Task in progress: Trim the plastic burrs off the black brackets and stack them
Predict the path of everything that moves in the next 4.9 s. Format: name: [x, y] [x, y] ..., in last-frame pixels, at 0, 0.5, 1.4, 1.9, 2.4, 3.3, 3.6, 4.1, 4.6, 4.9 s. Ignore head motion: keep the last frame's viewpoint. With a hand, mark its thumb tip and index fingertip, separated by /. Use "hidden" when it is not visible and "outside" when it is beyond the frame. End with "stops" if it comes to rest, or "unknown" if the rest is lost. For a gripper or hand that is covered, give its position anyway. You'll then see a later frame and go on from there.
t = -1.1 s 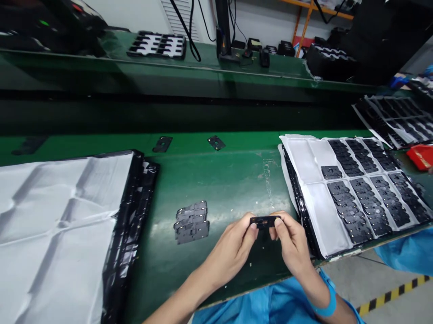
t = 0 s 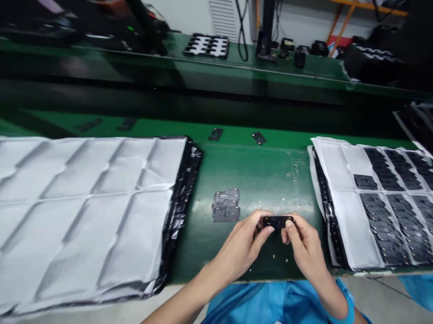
black plastic bracket: [277, 221] [230, 232] [236, 233] [247, 224] [256, 218] [274, 214] [272, 218] [264, 218] [262, 224] [262, 224]
left hand: [268, 228]/[270, 227] [219, 236]/[226, 225] [229, 230]/[238, 228] [240, 230]/[250, 221] [249, 216]/[260, 218] [264, 212]/[275, 210] [260, 215]/[271, 213] [254, 209]/[263, 209] [253, 216]/[262, 214] [253, 218]/[263, 215]
right hand: [285, 221]/[282, 238] [237, 229]/[236, 223] [245, 230]/[242, 225] [260, 228]/[251, 219] [270, 224]/[261, 216] [284, 215]/[280, 209] [282, 218]/[277, 210] [274, 217]/[268, 209] [275, 216]/[266, 217] [275, 214]/[267, 218]

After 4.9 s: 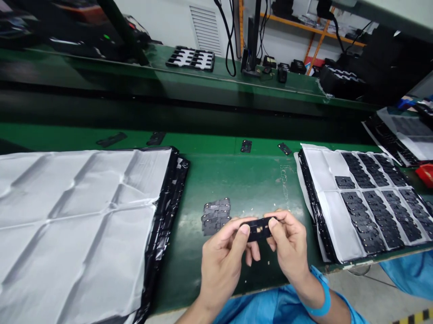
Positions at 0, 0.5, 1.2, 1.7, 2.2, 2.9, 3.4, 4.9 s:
black plastic bracket: [258, 229] [257, 233] [253, 240] [250, 240] [233, 247] hidden hidden hidden
stack of black brackets: [216, 216] [216, 216] [216, 216] [216, 216] [216, 216] [214, 220] [224, 213] [342, 172]
left hand: [249, 223]/[258, 220] [246, 231]/[257, 224] [244, 237]/[254, 231] [241, 229]/[252, 236] [223, 242]/[228, 237] [214, 232]/[217, 204] [233, 219]/[223, 217] [332, 175]/[338, 166]
right hand: [270, 217]/[263, 223] [268, 219]/[263, 228] [263, 226]/[256, 233] [258, 225]/[262, 239] [240, 238]/[241, 245] [226, 228]/[216, 202] [228, 222]/[229, 218] [346, 181]/[338, 173]

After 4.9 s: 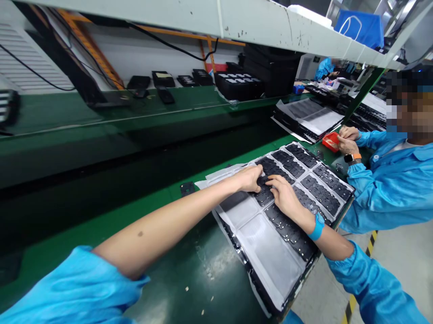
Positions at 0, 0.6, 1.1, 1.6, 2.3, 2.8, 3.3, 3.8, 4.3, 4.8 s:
stack of black brackets: [264, 184] [262, 185] [262, 187] [262, 189] [259, 192] stops
black plastic bracket: hidden hidden hidden hidden hidden outside outside outside outside [189, 304]
left hand: [258, 191]/[262, 176] [256, 187]/[258, 178] [256, 188]/[258, 178] [257, 180]/[254, 174] [175, 204]/[173, 199] [47, 245]/[30, 245] [23, 295]/[23, 291] outside [190, 318]/[201, 310] [199, 291]/[207, 268]
right hand: [274, 189]/[263, 185] [273, 187]/[262, 187] [274, 188]/[260, 188] [283, 193]/[267, 192] [283, 216]/[276, 209] [274, 259]/[266, 246] outside outside outside outside

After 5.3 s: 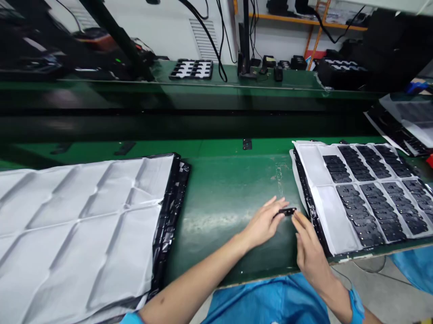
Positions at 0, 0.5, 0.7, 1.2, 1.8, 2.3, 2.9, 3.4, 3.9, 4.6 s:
black plastic bracket: [286, 212] [273, 220] [268, 216] [259, 216] [261, 211] [267, 212] [283, 212] [283, 210] [297, 202] [265, 213]
left hand: [283, 214]/[291, 206] [275, 225]/[272, 240] [269, 223]/[262, 238] [261, 223]/[255, 237] [253, 215]/[254, 226] [259, 209]/[257, 225] [273, 208]/[272, 223] [273, 205]/[272, 218] [278, 219]/[285, 220] [262, 212]/[267, 225]
right hand: [300, 236]/[292, 217] [282, 216]/[273, 220] [278, 213]/[270, 219] [270, 214]/[262, 221] [279, 216]/[271, 201] [275, 214]/[270, 228] [290, 215]/[283, 224] [291, 215]/[283, 208] [306, 207]/[303, 209] [275, 209]/[266, 210]

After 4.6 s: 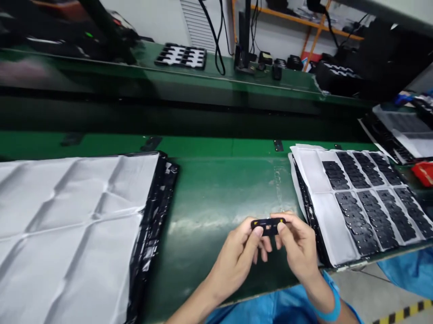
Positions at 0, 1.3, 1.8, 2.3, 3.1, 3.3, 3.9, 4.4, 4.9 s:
black plastic bracket: [268, 226] [267, 236] [263, 239] [265, 243] [235, 199] [231, 192] [231, 192] [230, 192] [242, 188]
black plastic bracket: [152, 143] [152, 143] [152, 143] [152, 143] [152, 143] [152, 143] [211, 139] [188, 216] [248, 217]
left hand: [264, 225]/[269, 239] [258, 230]/[257, 252] [256, 226]/[249, 249] [255, 237]/[249, 265] [236, 191]/[235, 195] [225, 164]/[223, 163] [220, 153]/[217, 153] [227, 201]/[217, 201] [254, 219]/[252, 224]
right hand: [278, 221]/[267, 221] [278, 231]/[267, 233] [274, 242]/[262, 237] [276, 232]/[264, 242] [261, 235]/[257, 222] [264, 237]/[257, 228] [263, 235]/[255, 230] [241, 196]/[229, 187] [257, 224]/[254, 229]

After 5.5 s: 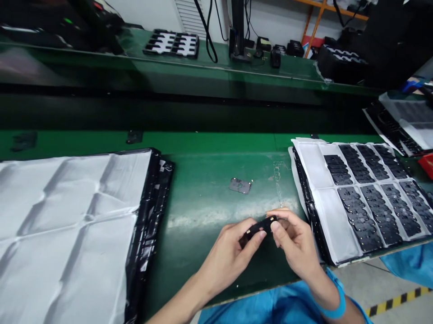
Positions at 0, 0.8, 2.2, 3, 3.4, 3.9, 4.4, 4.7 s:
black plastic bracket: [259, 229] [275, 217] [288, 215] [292, 215] [289, 218] [287, 220] [298, 219] [296, 217]
left hand: [265, 231]/[253, 249] [272, 225]/[261, 237] [270, 216]/[268, 229] [273, 212]/[269, 227] [270, 212]/[266, 228] [269, 212]/[265, 228] [276, 214]/[277, 224] [275, 219]/[279, 228]
right hand: [270, 221]/[265, 223] [281, 222]/[272, 223] [290, 220]/[282, 226] [292, 222]/[284, 227] [289, 222]/[283, 234] [287, 224]/[281, 236] [295, 220]/[287, 225] [297, 219]/[289, 222]

